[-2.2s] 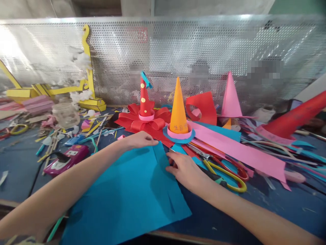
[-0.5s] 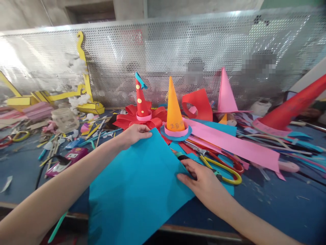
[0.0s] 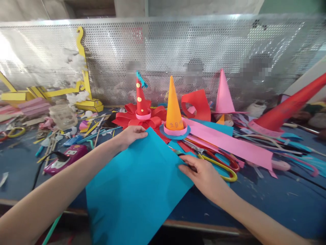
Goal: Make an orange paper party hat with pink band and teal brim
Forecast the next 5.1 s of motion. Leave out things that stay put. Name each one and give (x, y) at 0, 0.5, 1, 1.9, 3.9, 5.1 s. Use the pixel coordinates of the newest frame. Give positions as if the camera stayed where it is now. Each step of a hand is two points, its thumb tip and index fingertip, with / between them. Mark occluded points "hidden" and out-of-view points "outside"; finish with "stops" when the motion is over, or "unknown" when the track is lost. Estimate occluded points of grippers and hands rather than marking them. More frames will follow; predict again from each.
large teal paper sheet: (138, 185) (136, 200) (136, 202) (139, 205) (140, 207) (143, 204)
left hand: (151, 135)/(147, 136) (156, 151)/(163, 148) (155, 151)/(159, 151) (153, 152)/(161, 150) (137, 159)/(149, 158) (152, 170)/(146, 151)
right hand: (179, 164)/(175, 163) (176, 159)/(169, 155) (176, 164)/(168, 150) (175, 161)/(171, 154) (170, 172)/(169, 173) (186, 179)/(174, 174)

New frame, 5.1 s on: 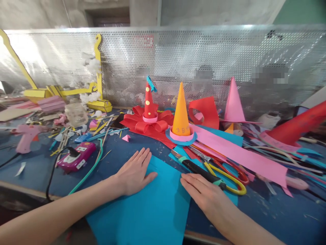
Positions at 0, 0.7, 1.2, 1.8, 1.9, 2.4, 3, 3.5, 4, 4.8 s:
large teal paper sheet: (145, 208) (143, 213) (144, 210) (137, 197) (134, 193) (126, 181) (128, 177) stops
teal paper strip: hidden hidden hidden hidden hidden (161, 152) (209, 150) (203, 171) (201, 167) (188, 138)
left hand: (157, 174)/(152, 155) (158, 176)/(161, 163) (156, 175)/(146, 152) (143, 160)/(137, 139) (143, 151)/(143, 138) (147, 138)/(153, 134) (165, 133)/(166, 135) (177, 144)/(184, 142) (183, 145)/(185, 146) (180, 137)/(183, 135)
right hand: (191, 186)/(179, 180) (192, 184)/(170, 173) (211, 204)/(188, 190) (184, 165)/(174, 160) (182, 166)/(174, 164) (160, 167)/(162, 167) (209, 150)/(209, 155) (204, 171)/(203, 173) (202, 163)/(203, 165) (190, 143)/(189, 142)

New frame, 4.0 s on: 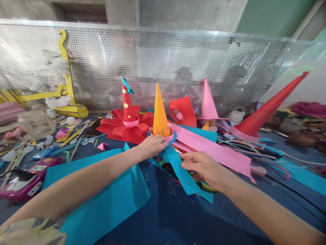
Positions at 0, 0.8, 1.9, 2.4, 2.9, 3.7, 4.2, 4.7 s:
teal paper strip: (179, 168) (166, 140) (166, 152) (173, 139) (171, 145) (154, 156) (153, 157) (155, 155)
left hand: (162, 146)/(165, 148) (159, 138)/(162, 137) (159, 148)/(162, 146) (163, 143)/(171, 139) (162, 146)/(169, 139) (155, 148)/(158, 149) (154, 149)/(157, 149) (156, 147)/(159, 147)
right hand: (177, 166)/(178, 167) (167, 145)/(166, 144) (170, 156)/(169, 160) (174, 147)/(173, 144) (171, 151)/(172, 150) (184, 151)/(179, 152) (185, 150)/(181, 153) (184, 153)/(179, 156)

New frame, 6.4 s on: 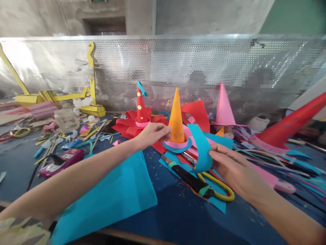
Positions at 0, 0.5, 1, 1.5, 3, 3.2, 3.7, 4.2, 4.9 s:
teal paper strip: (170, 162) (167, 167) (166, 175) (166, 171) (162, 140) (151, 123) (144, 109) (140, 106) (141, 107)
scissors with yellow and red handles: (206, 174) (206, 174) (206, 174) (206, 174) (234, 167) (202, 155) (192, 159) (195, 162) (193, 163)
left hand: (172, 131)/(173, 135) (179, 154)/(178, 149) (180, 160)/(177, 161) (178, 159)/(176, 158) (162, 135)/(161, 128) (152, 119)/(150, 113) (145, 104)/(142, 100) (143, 99)/(140, 96) (144, 101)/(141, 97)

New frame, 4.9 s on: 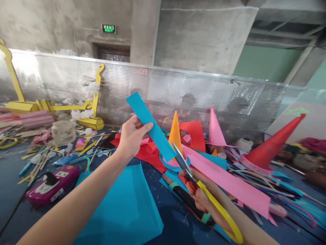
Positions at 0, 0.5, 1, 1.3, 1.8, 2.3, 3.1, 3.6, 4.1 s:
teal paper strip: (152, 128) (153, 129) (153, 129) (156, 131) (156, 131) (159, 133) (162, 136) (165, 137) (167, 141)
left hand: (155, 123)/(151, 119) (156, 124)/(152, 120) (158, 125)/(154, 120) (159, 126)/(155, 122) (160, 128)/(156, 124) (162, 129)/(159, 124) (166, 132)/(161, 126) (168, 133)/(164, 128) (170, 135)/(166, 130)

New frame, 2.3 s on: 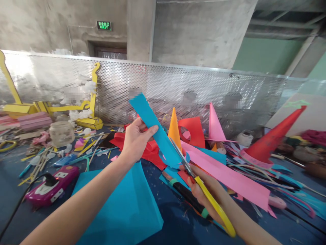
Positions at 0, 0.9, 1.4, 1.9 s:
teal paper strip: (156, 130) (159, 133) (162, 134) (164, 138)
left hand: (159, 126)/(156, 122) (163, 128)/(158, 123) (165, 130)/(162, 125) (167, 131)/(163, 127)

